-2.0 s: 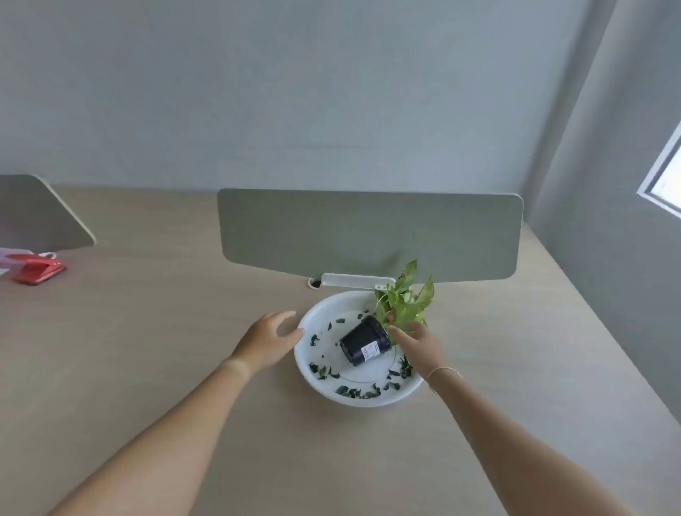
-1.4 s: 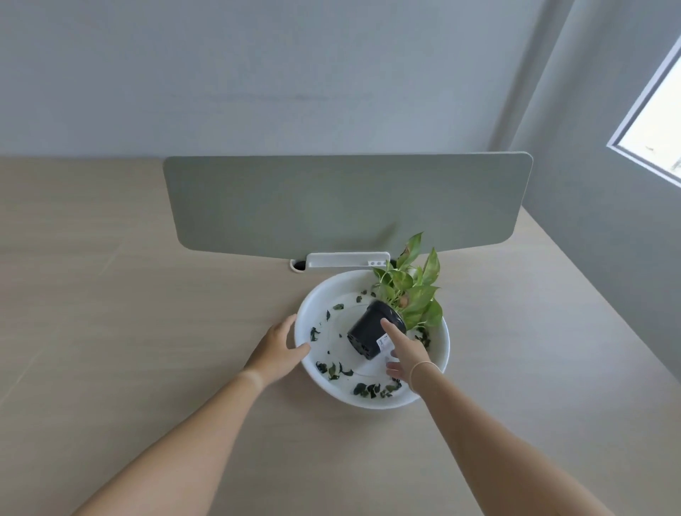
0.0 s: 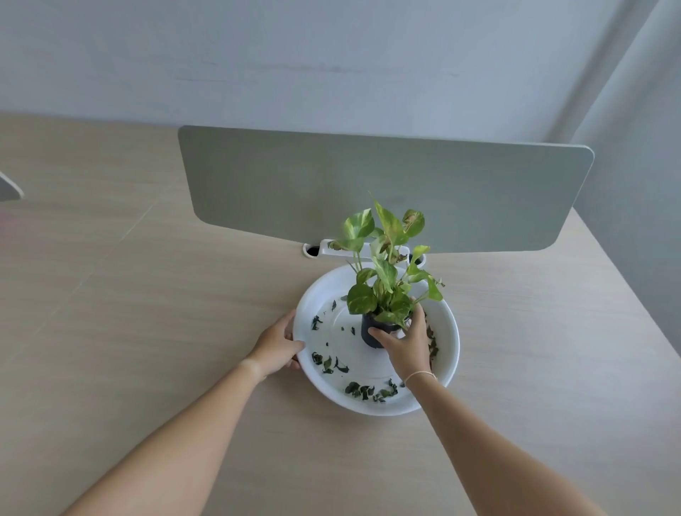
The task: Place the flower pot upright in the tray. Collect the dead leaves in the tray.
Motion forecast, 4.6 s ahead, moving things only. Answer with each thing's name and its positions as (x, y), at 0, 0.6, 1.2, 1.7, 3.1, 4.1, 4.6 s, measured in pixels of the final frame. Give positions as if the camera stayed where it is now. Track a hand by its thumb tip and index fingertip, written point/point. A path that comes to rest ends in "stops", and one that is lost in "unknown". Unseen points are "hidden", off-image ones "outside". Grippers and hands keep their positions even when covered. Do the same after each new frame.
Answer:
handful of dead leaf scraps: (328, 364) (328, 364) (328, 364) (328, 364) (352, 386) (363, 393) (356, 379)
left hand: (303, 344)/(299, 307) (302, 343)/(302, 308) (297, 344)/(299, 322) (314, 353)/(319, 350) (341, 363)/(335, 362) (371, 389)/(346, 361) (345, 379)/(360, 385)
right hand: (366, 331)/(396, 298) (370, 339)/(399, 298) (386, 350)/(412, 317) (418, 369)/(403, 354) (370, 381)/(389, 367) (398, 380)/(390, 379) (400, 380)/(390, 379)

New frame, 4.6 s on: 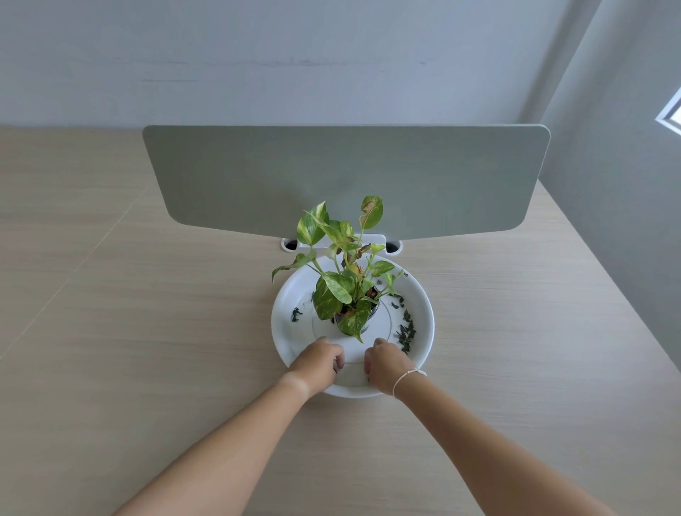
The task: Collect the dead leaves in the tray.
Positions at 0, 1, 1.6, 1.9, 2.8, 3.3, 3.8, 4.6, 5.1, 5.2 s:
handful of dead leaf scraps: (336, 366) hidden (328, 355) (315, 351) (297, 342) hidden hidden (312, 349) hidden hidden
left hand: (324, 366)/(340, 371) (315, 359)/(326, 367) (331, 351)/(335, 344) (316, 344)/(325, 343) (293, 340)/(310, 337) (298, 347)/(300, 355) (301, 349)/(303, 360) (307, 347)/(320, 338) (339, 354)/(327, 337) (335, 352)/(326, 339)
right hand: (379, 363)/(370, 364) (382, 356)/(375, 359) (382, 343)/(376, 340) (396, 340)/(390, 341) (382, 339)/(388, 353) (381, 340)/(388, 352) (381, 340)/(387, 353) (395, 329)/(398, 340) (382, 341)/(385, 345) (384, 343)/(386, 345)

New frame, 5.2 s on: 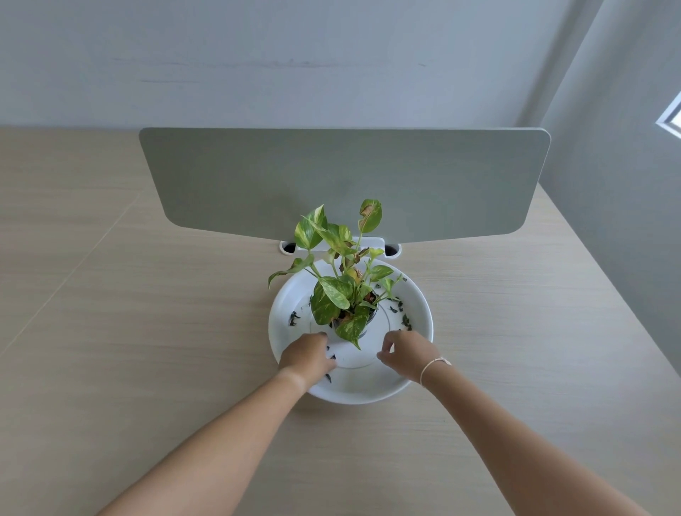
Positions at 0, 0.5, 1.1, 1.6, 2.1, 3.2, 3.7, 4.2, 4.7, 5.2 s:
handful of dead leaf scraps: hidden hidden hidden (308, 352) hidden hidden hidden (323, 358) (313, 358) hidden
left hand: (333, 357)/(324, 344) (329, 350)/(329, 357) (329, 342)/(317, 344) (306, 349)/(311, 341) (317, 342)/(318, 351) (337, 365)/(318, 372) (338, 370)/(329, 383) (333, 351)/(332, 349) (313, 356)/(321, 344) (326, 351)/(325, 340)
right hand: (382, 348)/(384, 351) (400, 349)/(406, 340) (411, 345)/(406, 346) (395, 343)/(404, 342) (407, 342)/(408, 340) (374, 359)/(391, 358) (376, 359)/(383, 368) (389, 340)/(406, 342) (393, 344)/(401, 340) (374, 343)/(385, 330)

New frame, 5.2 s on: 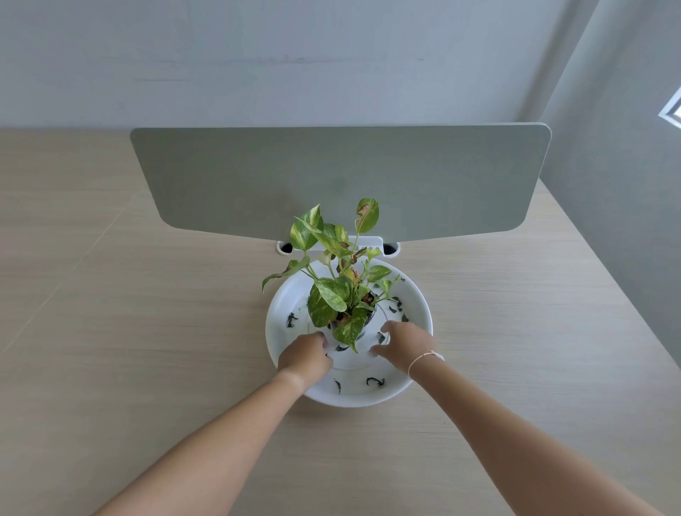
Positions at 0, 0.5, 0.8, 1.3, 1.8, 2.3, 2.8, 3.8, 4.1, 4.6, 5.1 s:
handful of dead leaf scraps: hidden hidden hidden hidden (407, 341) (391, 356) (395, 354) (403, 351) (408, 349) hidden hidden
left hand: (323, 352)/(324, 342) (322, 346)/(324, 354) (333, 335)/(324, 342) (320, 346)/(328, 345) (322, 344)/(326, 345) (319, 350)/(329, 345) (342, 343)/(325, 348) (324, 351)/(325, 348) (317, 351)/(331, 352) (342, 384)/(328, 377) (333, 379)/(330, 386)
right hand: (373, 344)/(384, 330) (375, 344)/(381, 340) (382, 342)/(382, 343) (382, 331)/(387, 339) (403, 334)/(404, 334) (386, 354)/(382, 360) (367, 373)/(393, 371) (389, 346)/(397, 345) (403, 347)/(392, 345) (374, 377)/(396, 369) (386, 369)/(385, 370)

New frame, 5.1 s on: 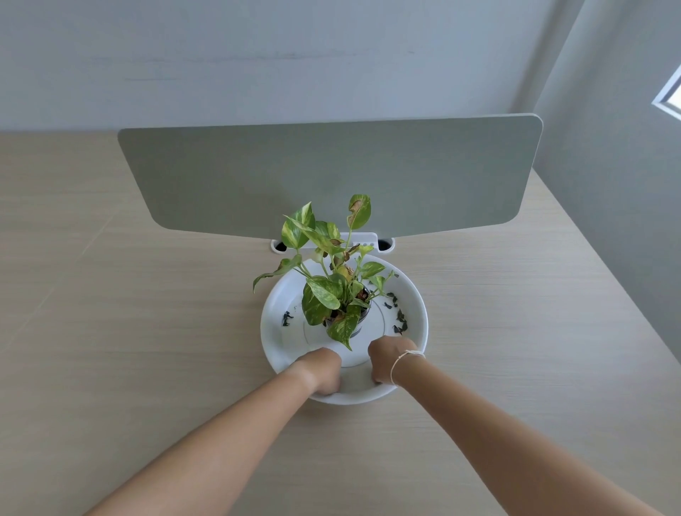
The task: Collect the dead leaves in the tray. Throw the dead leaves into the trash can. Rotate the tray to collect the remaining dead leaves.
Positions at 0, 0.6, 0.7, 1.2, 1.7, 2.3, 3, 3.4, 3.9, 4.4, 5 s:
handful of dead leaf scraps: hidden hidden (306, 364) (353, 378) (554, 463) outside hidden hidden hidden hidden hidden
handful of dead leaf scraps: hidden (404, 355) (407, 352) (460, 362) outside outside hidden hidden hidden hidden hidden
left hand: (329, 376)/(326, 383) (322, 354)/(315, 355) (319, 354)/(312, 354) (368, 370)/(359, 374) (567, 459)/(566, 458) outside outside outside outside (425, 346)/(421, 343) (274, 369)/(281, 361)
right hand: (382, 365)/(381, 366) (374, 346)/(385, 346) (384, 342)/(394, 345) (451, 352)/(450, 354) outside outside outside outside outside (515, 352)/(507, 338) (406, 336)/(397, 325)

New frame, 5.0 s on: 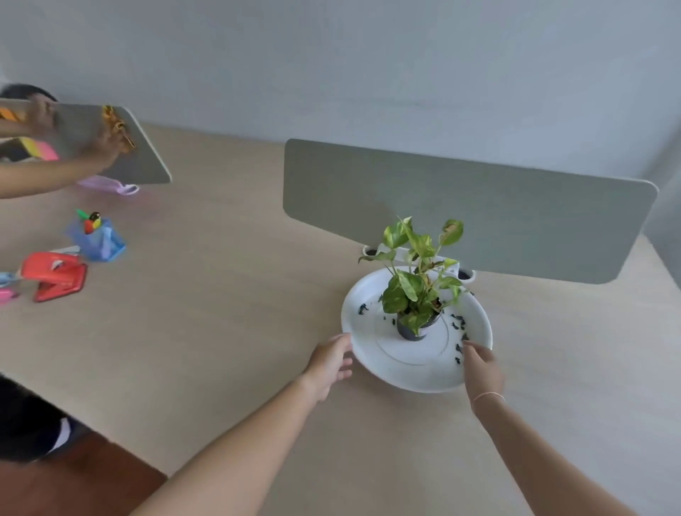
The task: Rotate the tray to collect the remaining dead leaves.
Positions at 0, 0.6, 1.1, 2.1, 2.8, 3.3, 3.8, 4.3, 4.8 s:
round white tray: (416, 330) (412, 329) (408, 329) (408, 341) (404, 332) (414, 341) (412, 346) stops
left hand: (352, 335)/(356, 334) (355, 341)/(365, 336) (361, 361)/(349, 343) (349, 331)/(358, 310) (360, 352)/(348, 319) (353, 336)/(360, 312) (348, 331)/(361, 307) (363, 335)/(380, 318) (361, 336)/(368, 335)
right hand: (468, 350)/(462, 341) (470, 359)/(462, 347) (462, 381)/(458, 367) (469, 380)/(468, 374) (415, 389)/(416, 381) (468, 393)/(467, 389) (446, 407)/(446, 431) (471, 355)/(466, 356) (458, 343)/(455, 336)

